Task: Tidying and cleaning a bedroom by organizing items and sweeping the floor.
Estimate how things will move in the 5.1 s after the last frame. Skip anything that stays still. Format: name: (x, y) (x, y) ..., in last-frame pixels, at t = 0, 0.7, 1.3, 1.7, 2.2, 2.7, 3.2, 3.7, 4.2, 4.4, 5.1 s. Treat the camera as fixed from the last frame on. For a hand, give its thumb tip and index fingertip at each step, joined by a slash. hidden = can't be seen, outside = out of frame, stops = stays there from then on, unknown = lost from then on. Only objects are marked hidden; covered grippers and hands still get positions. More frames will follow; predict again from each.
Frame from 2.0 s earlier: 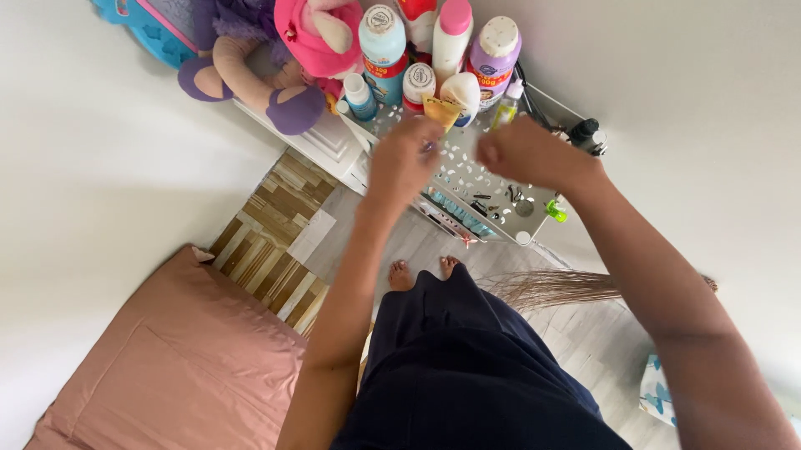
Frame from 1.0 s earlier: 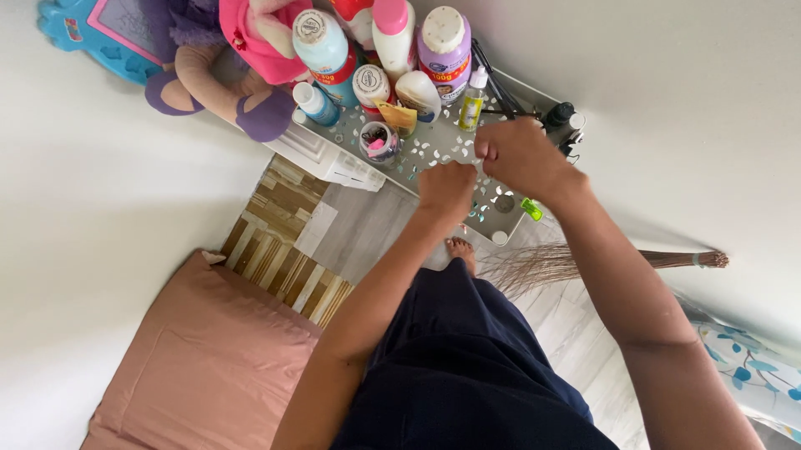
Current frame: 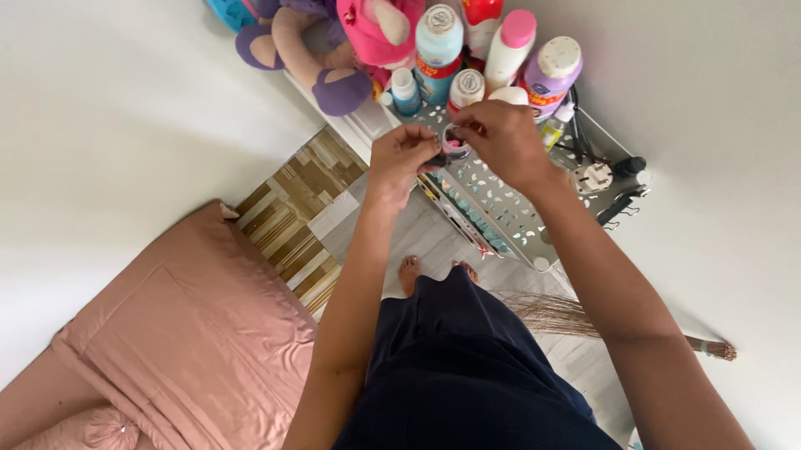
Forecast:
small clear jar of hair accessories: (456, 143) (456, 143) (456, 143) (456, 143) (456, 143) (456, 143) (466, 140) (439, 124) (438, 119) stops
small black tube: (436, 161) hidden hidden (495, 120) (590, 151) (556, 171) stops
small yellow-green spray bottle: (554, 127) (554, 127) (554, 127) (554, 127) (554, 127) (551, 135) (535, 135) (528, 135) stops
left hand: (437, 142)/(434, 136) (460, 126)/(459, 112) (439, 111)/(436, 100) (444, 116)/(439, 101) (432, 127)/(433, 130) (432, 130)/(433, 131) (464, 144)/(466, 131) (440, 140)/(448, 106) (435, 144)/(430, 92) (424, 149)/(415, 98) (437, 131)/(441, 108)
right hand: (457, 133)/(457, 118) (464, 120)/(459, 106) (464, 127)/(458, 112) (494, 134)/(499, 107) (587, 161)/(588, 142) (554, 133)/(580, 111) (525, 148)/(550, 120) (514, 216)/(507, 205) (483, 208)/(479, 205) (461, 155)/(463, 150) (472, 168)/(469, 153)

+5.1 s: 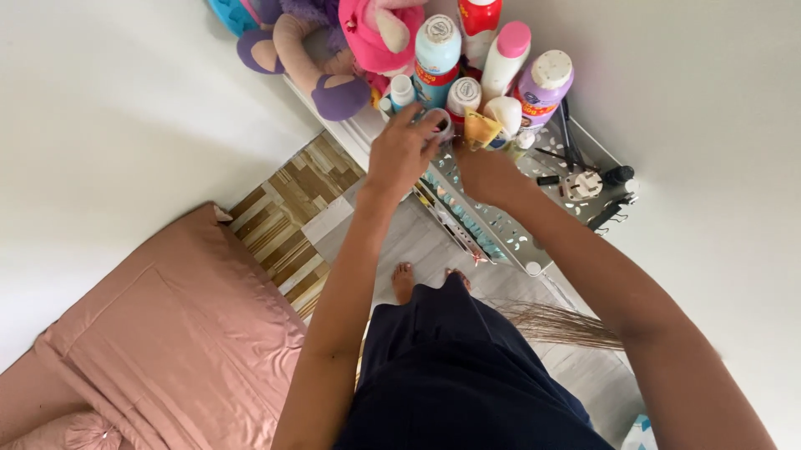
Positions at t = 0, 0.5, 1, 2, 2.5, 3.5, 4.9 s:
small clear jar of hair accessories: (438, 125) (421, 104) (432, 113) (412, 124) (412, 124) (412, 124) hidden
stick broom: (595, 331) (595, 331) (595, 331) (595, 331) (595, 331) (595, 331) (614, 345)
left hand: (435, 138)/(439, 116) (414, 116)/(418, 102) (424, 126)/(429, 112) (279, 233)/(279, 207) (324, 247)/(332, 224) (298, 230)/(308, 213) (441, 410)/(442, 396)
right hand: (467, 176)/(464, 161) (465, 183)/(455, 154) (480, 179)/(465, 164) (458, 174)/(464, 174) (522, 210)/(522, 205) (466, 109)/(458, 108) (689, 429)/(700, 416)

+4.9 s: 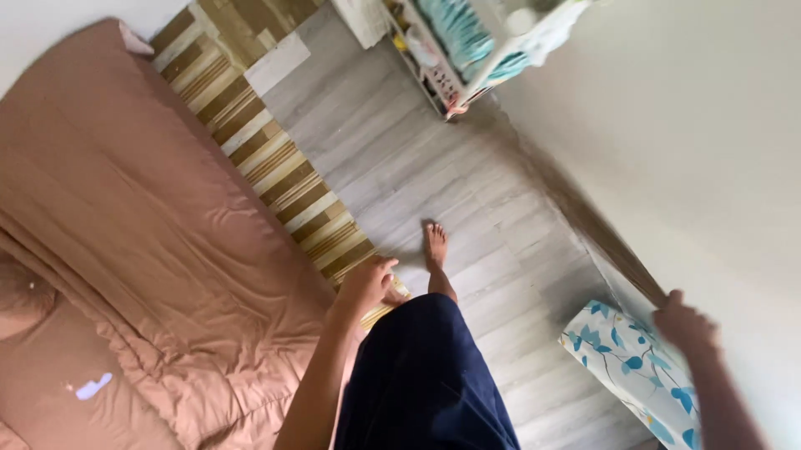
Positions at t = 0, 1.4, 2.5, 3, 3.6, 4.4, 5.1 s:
stick broom: (595, 228) (386, 150) (292, 43) (339, 23) outside (331, 103) (319, 65)
left hand: (392, 274)/(395, 259) (336, 242)/(330, 230) (341, 213)/(337, 207) (334, 216)/(331, 208) (346, 223)/(342, 215) (358, 244)/(352, 238) (444, 308)/(435, 302)
right hand: (653, 308)/(667, 297) (427, 147)/(429, 136) (290, 39)/(294, 29) (376, 47)/(379, 41) (367, 59)/(377, 49) (336, 114)/(331, 107) (445, 256)/(440, 254)

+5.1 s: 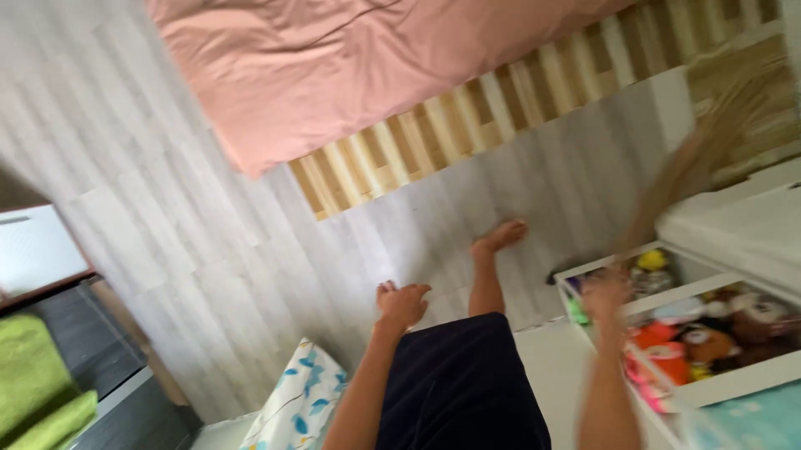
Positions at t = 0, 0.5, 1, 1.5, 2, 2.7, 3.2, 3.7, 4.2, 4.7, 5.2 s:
stick broom: (676, 175) (402, 281) (314, 328) (336, 334) (316, 345) (293, 307) (383, 287) (539, 374) (436, 385) (176, 280) (363, 79)
left hand: (425, 304)/(427, 288) (309, 390)/(313, 374) (342, 385)/(351, 371) (301, 387)/(307, 376) (211, 356)/(220, 348) (198, 360)/(207, 352) (244, 364)/(253, 355) (333, 375)/(344, 365) outside/(413, 426) (298, 404)/(301, 390) (90, 321)/(83, 281)
right hand: (465, 296)/(465, 288) (475, 372)/(474, 358) (422, 391)/(425, 388) (412, 398)/(414, 389) (333, 440)/(341, 424) (333, 408)/(337, 395) (397, 393)/(404, 385) outside outside (316, 432)/(329, 406) (253, 223)/(261, 234)

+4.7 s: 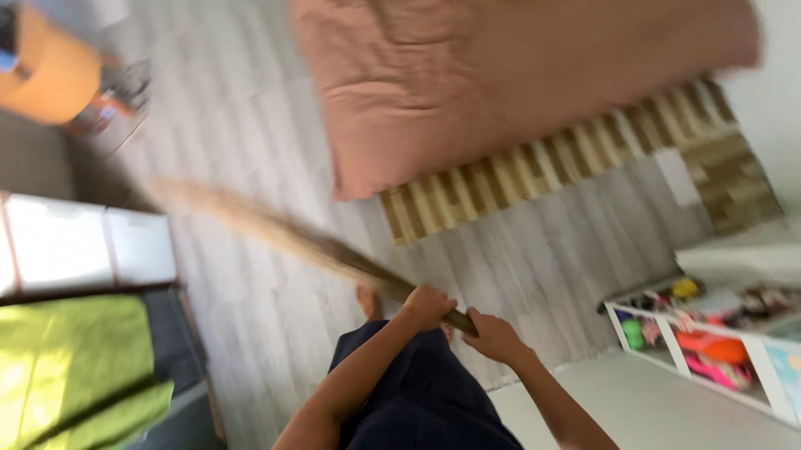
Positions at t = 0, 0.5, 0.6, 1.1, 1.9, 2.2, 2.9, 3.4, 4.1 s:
stick broom: (319, 250) (479, 120) (497, 99) (487, 74) (470, 115) stops
metal hair clip: (367, 67) (367, 67) (367, 67) (367, 67) (363, 79) (357, 33) hidden hidden outside
left hand: (446, 321)/(448, 311) (288, 247)/(298, 213) (269, 235)/(279, 200) (245, 115)/(259, 85) (289, 1)/outside outside outside outside outside
right hand: (465, 340)/(473, 322) (421, 185)/(424, 194) (424, 146)/(430, 155) (370, 93)/(378, 90) (365, 100)/(367, 99) (359, 44)/(368, 47) outside outside outside

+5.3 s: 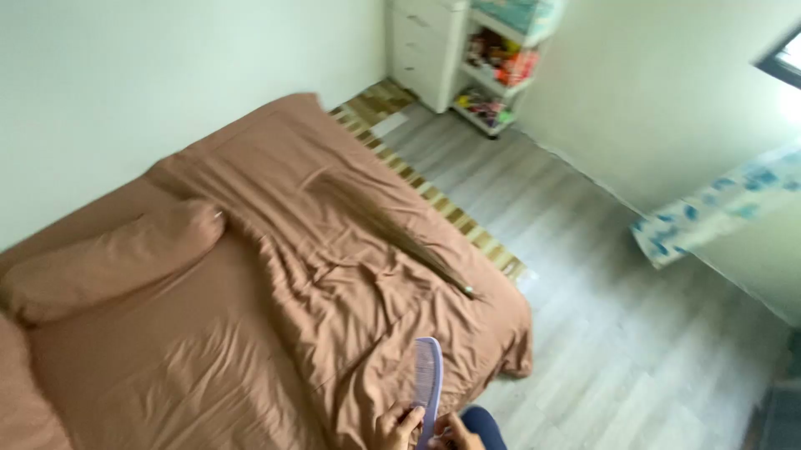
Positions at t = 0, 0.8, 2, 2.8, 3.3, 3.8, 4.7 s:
lilac plastic comb: (428, 385) (671, 264) outside hidden hidden hidden hidden
metal hair clip: hidden (702, 275) outside hidden hidden hidden hidden
left hand: (418, 405)/(420, 403) (645, 271)/(640, 268) outside outside outside outside outside
right hand: (431, 434)/(442, 424) (683, 256)/(679, 258) outside unknown

